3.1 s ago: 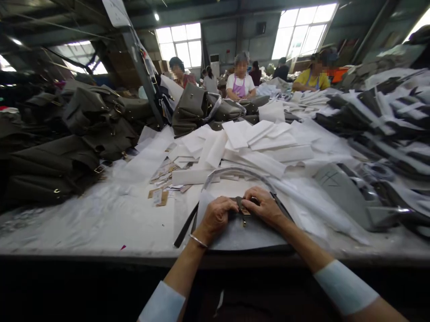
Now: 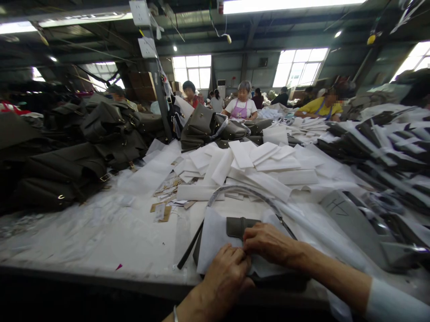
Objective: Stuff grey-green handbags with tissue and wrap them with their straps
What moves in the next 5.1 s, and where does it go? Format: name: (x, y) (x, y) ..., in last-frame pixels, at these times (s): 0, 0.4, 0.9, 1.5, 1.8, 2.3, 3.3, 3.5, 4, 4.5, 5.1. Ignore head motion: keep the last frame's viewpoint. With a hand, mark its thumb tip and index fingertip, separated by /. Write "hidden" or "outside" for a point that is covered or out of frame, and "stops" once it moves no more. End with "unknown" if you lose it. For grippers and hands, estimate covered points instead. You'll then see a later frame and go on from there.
grey-green handbag with tissue cover: (242, 246) (243, 244) (248, 242) (247, 244) (247, 243) (247, 239) (242, 236) (243, 239) stops
white foam roll: (319, 236) (319, 236) (318, 225) (336, 215) (328, 214) (276, 291) hidden hidden hidden hidden hidden
white rectangular foam pad: (270, 185) (270, 185) (270, 185) (270, 185) (270, 185) (270, 185) (256, 177) (265, 188) (235, 247) (236, 245) (241, 248)
left hand: (251, 287)/(252, 264) (250, 275)/(255, 257) (244, 269)/(255, 257) (243, 271)/(255, 255) (242, 269)/(255, 255) (247, 268)/(254, 260) (243, 261)/(251, 250) (245, 264)/(253, 249) (248, 271)/(254, 254) (247, 273)/(255, 259) (248, 281)/(254, 265)
right hand: (247, 247)/(250, 256) (248, 249)/(246, 250) (302, 221)/(300, 214) (348, 222)/(343, 212) (353, 240)/(341, 223) (279, 292)/(266, 283) (275, 185)/(269, 178) (284, 192)/(277, 191) (259, 246)/(244, 238) (255, 249)/(242, 230) (259, 256)/(243, 242)

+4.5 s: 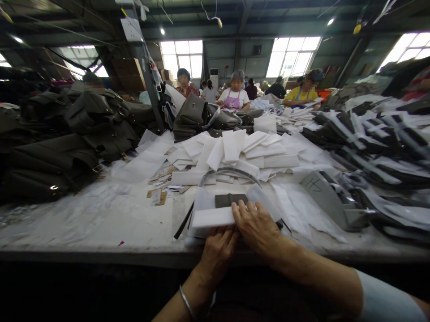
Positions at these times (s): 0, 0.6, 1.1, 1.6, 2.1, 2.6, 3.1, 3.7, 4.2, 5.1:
grey-green handbag with tissue cover: (230, 213) (230, 213) (233, 214) (234, 214) (235, 213) (234, 218) (231, 216) (230, 215) (230, 220) (233, 227)
white foam roll: hidden hidden hidden hidden hidden hidden hidden hidden (230, 249) (231, 263)
white rectangular foam pad: (225, 217) (230, 220) (232, 222) (232, 221) (235, 222) (234, 227) (231, 223) (231, 222) (229, 227) (234, 239)
left hand: (235, 238)/(241, 229) (235, 244)/(240, 232) (229, 237)/(238, 221) (237, 233)/(240, 224) (235, 240)/(238, 223) (234, 245)/(239, 231) (232, 239)/(236, 226) (231, 237)/(237, 226) (229, 245)/(238, 228) (242, 266)/(251, 248)
right hand: (241, 220)/(231, 206) (245, 225)/(232, 216) (250, 237)/(235, 221) (250, 232)/(236, 221) (251, 236)/(238, 222) (251, 242)/(237, 230) (248, 237)/(236, 227) (283, 209)/(280, 199) (289, 233)/(284, 236) (251, 242)/(247, 245)

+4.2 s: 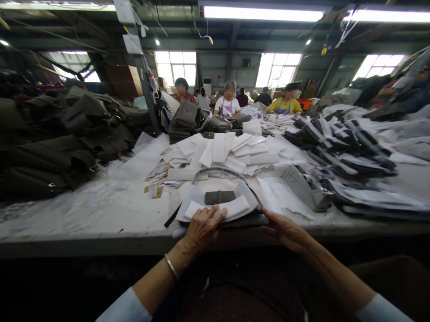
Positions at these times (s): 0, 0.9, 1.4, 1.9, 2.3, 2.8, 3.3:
white rectangular foam pad: (218, 210) (222, 219) (218, 217) stops
long translucent wrapping strip: (274, 207) (274, 207) (274, 207) (274, 207) (274, 207) (279, 218) (247, 229)
left hand: (218, 226)/(225, 210) (228, 238)/(236, 224) (227, 232)/(234, 220) (227, 229)/(234, 218) (224, 227)/(234, 218) (228, 223)/(234, 214) (227, 227)/(235, 218)
right hand: (265, 210)/(262, 214) (236, 220)/(233, 224) (236, 215)/(230, 226) (236, 213)/(229, 225) (295, 238)/(287, 225) (279, 233)/(268, 225) (230, 195)/(235, 201)

